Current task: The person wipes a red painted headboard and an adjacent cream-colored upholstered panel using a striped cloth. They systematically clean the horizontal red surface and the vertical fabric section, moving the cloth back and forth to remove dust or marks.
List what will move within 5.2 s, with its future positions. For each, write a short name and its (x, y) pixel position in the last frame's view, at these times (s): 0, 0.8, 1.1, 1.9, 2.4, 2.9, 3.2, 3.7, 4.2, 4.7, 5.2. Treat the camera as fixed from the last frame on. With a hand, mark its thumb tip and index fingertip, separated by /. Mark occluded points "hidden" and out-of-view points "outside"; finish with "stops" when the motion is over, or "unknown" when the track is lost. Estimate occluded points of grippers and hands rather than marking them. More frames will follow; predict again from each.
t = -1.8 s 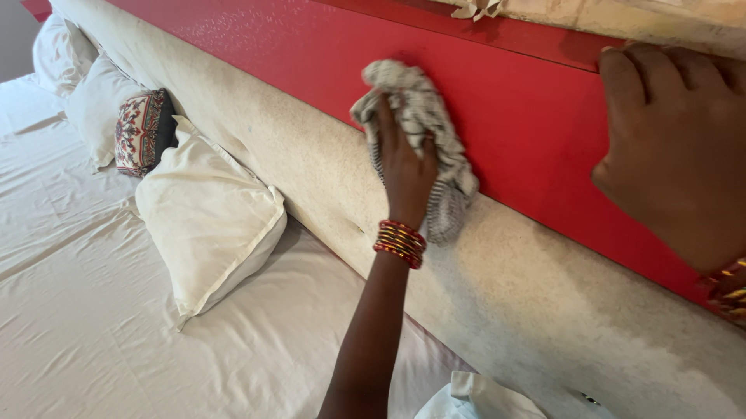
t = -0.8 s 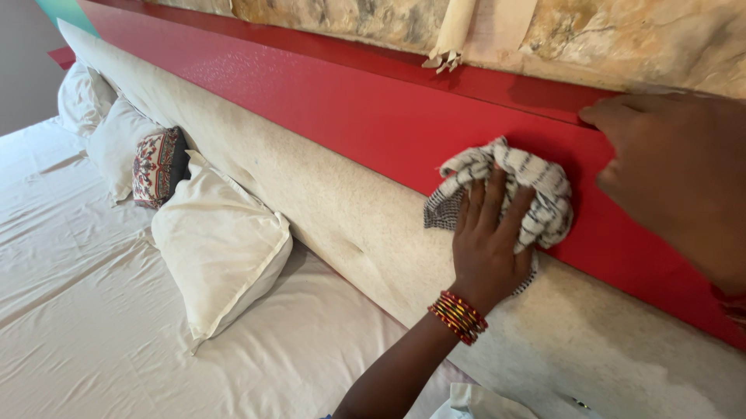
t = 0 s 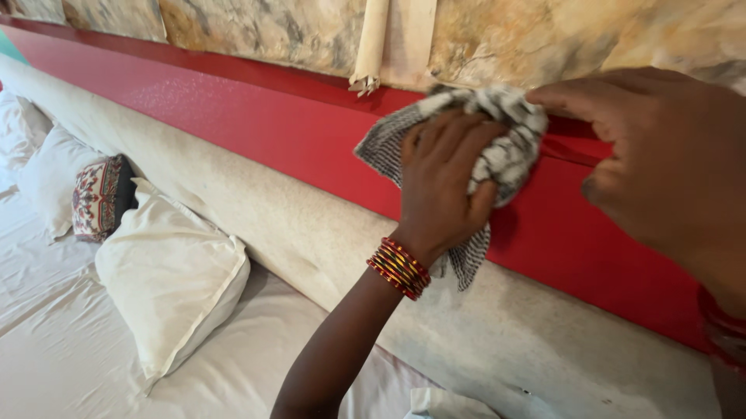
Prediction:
grey and white striped cloth: (466, 151) (426, 132) (382, 122) (348, 166) (382, 179) (358, 142) (301, 123) (308, 163) (320, 184) (328, 190) (325, 191)
left hand: (490, 177)/(500, 127) (418, 132)/(437, 94) (373, 125)/(383, 84) (359, 186)/(322, 148) (414, 206)/(381, 168) (380, 169)/(355, 128) (319, 121)/(280, 98) (326, 164)/(285, 153) (345, 202)/(308, 175) (351, 200)/(316, 172) (352, 198)/(316, 170)
right hand: (611, 150)/(556, 90) (574, 166)/(513, 97) (550, 169)/(495, 106) (479, 195)/(438, 145) (438, 212)/(413, 168) (444, 240)/(408, 198) (441, 256)/(400, 223) (438, 257)/(404, 223) (457, 265)/(413, 231) (461, 271)/(413, 246) (457, 270)/(409, 248)

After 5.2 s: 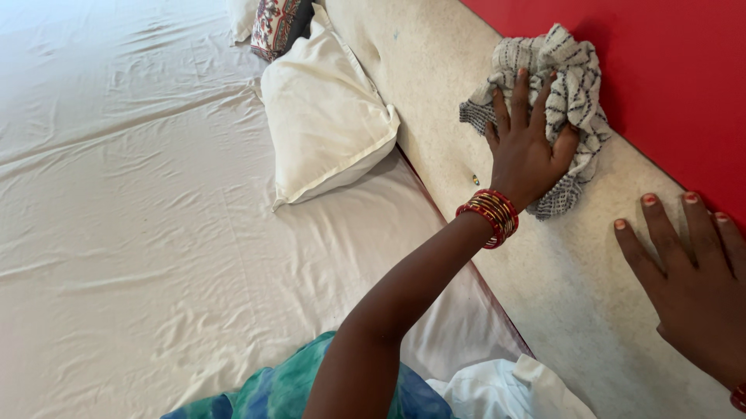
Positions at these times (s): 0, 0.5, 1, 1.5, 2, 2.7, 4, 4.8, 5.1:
grey and white striped cloth: (545, 107) (544, 106) (548, 107) (544, 108) (548, 106) (545, 106) (492, 93) (542, 127) (515, 134)
left hand: (574, 130)/(552, 75) (572, 129)/(552, 73) (580, 129)/(559, 70) (578, 129)/(555, 72) (581, 127)/(556, 71) (584, 126)/(557, 68) (504, 103)/(494, 58) (552, 154)/(557, 102) (519, 158)/(513, 115)
right hand: (682, 279)/(622, 222) (673, 278)/(612, 229) (680, 289)/(613, 237) (668, 291)/(604, 244) (675, 298)/(611, 240) (606, 209)/(600, 151) (595, 208)/(577, 160) (600, 214)/(582, 167) (592, 211)/(566, 168)

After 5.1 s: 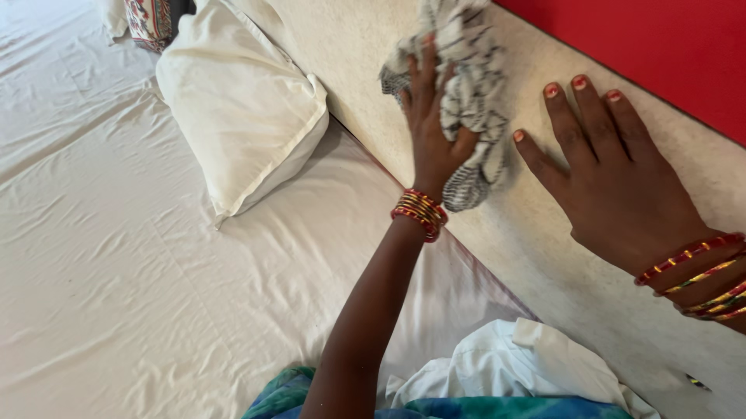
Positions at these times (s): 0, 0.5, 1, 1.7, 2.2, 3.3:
grey and white striped cloth: (457, 93) (416, 187) (431, 184) (419, 198) (457, 229) (452, 181)
left hand: (468, 119)/(449, 71) (431, 199)/(407, 176) (442, 196)/(430, 165) (418, 188)/(400, 179) (474, 231)/(439, 219) (458, 183)/(433, 153)
right hand: (568, 171)/(527, 126) (568, 175)/(525, 133) (577, 179)/(529, 135) (556, 194)/(514, 154) (568, 196)/(514, 163) (556, 205)/(515, 163)

